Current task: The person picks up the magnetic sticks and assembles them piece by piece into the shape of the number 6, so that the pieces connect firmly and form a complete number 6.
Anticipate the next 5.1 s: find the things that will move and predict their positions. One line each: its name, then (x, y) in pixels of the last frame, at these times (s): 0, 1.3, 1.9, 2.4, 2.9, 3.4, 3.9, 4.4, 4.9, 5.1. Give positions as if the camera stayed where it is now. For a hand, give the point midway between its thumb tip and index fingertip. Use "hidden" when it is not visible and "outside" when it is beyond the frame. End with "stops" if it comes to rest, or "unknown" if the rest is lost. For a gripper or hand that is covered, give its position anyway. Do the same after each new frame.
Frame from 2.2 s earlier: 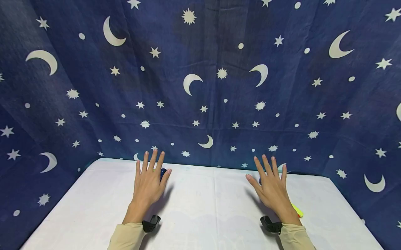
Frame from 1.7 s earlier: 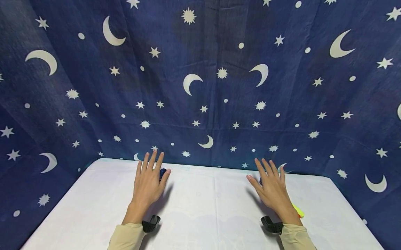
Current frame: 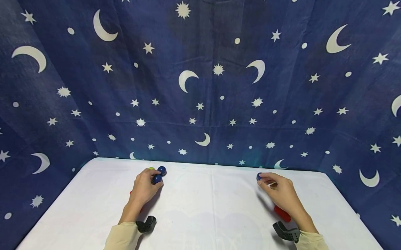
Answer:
blue magnetic ball: (157, 178) (167, 175) (192, 174) (198, 169) stops
red magnetic stick: (282, 214) (280, 213) (281, 213) (281, 213) (281, 211) (256, 192) (224, 174) (212, 170) stops
left hand: (160, 179) (170, 175) (196, 174) (200, 168) stops
right hand: (261, 180) (283, 216) (282, 216) (282, 215) (280, 212) (254, 194) (222, 176) (211, 171) stops

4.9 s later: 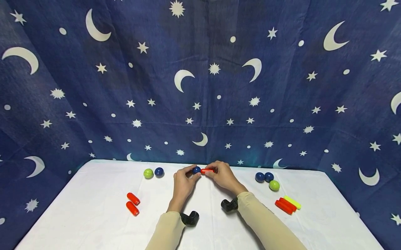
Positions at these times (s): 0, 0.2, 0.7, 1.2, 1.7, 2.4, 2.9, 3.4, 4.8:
green magnetic ball: (274, 185) (274, 185) (274, 185) (274, 186) (274, 186) (275, 184) (269, 179) (242, 175) (219, 171)
right hand: (206, 172) (208, 172) (228, 169) (256, 170) (276, 177) (277, 185) (269, 178) (243, 176) (219, 172)

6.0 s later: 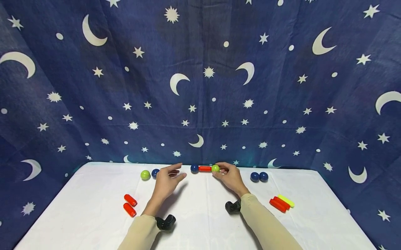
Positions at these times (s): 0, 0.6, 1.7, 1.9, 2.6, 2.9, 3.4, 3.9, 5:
red magnetic stick: (130, 210) (130, 210) (130, 210) (130, 209) (135, 207) (157, 197) (188, 181) (194, 178) (195, 178)
left hand: (184, 170) (143, 185) (132, 206) (131, 207) (139, 208) (161, 198) (191, 184) (198, 181) (180, 175)

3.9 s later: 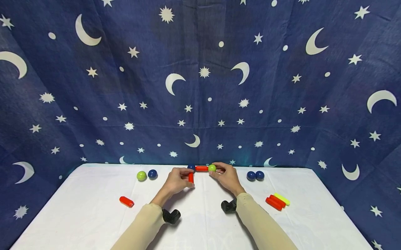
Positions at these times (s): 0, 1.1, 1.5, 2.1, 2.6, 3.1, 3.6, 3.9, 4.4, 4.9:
blue magnetic ball: (152, 174) (152, 174) (152, 174) (153, 173) (154, 174) (170, 180) (189, 188) stops
left hand: (195, 181) (176, 175) (156, 168) (155, 172) (155, 174) (173, 180) (192, 189) (194, 189) (194, 189) (184, 187)

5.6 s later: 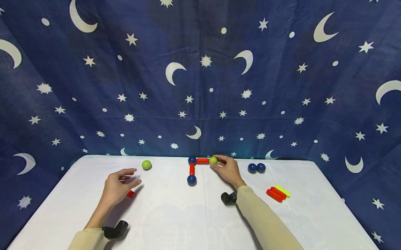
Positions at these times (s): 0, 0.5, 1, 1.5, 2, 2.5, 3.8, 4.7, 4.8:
red magnetic stick: (130, 194) (130, 194) (128, 192) (150, 188) (188, 193) (202, 197) (192, 189) stops
left hand: (138, 177) (129, 184) (131, 192) (152, 190) (191, 196) (199, 196) (196, 193) stops

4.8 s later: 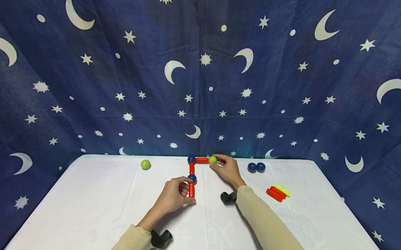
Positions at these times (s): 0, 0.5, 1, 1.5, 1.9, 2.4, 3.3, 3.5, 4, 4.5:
green magnetic ball: (145, 165) (145, 165) (145, 165) (145, 165) (145, 165) (146, 164) (157, 169) (168, 177) (185, 200) (189, 205)
left hand: (195, 193) (195, 193) (194, 193) (193, 192) (176, 178) (147, 162) (159, 169) (171, 179) (187, 204) (193, 209)

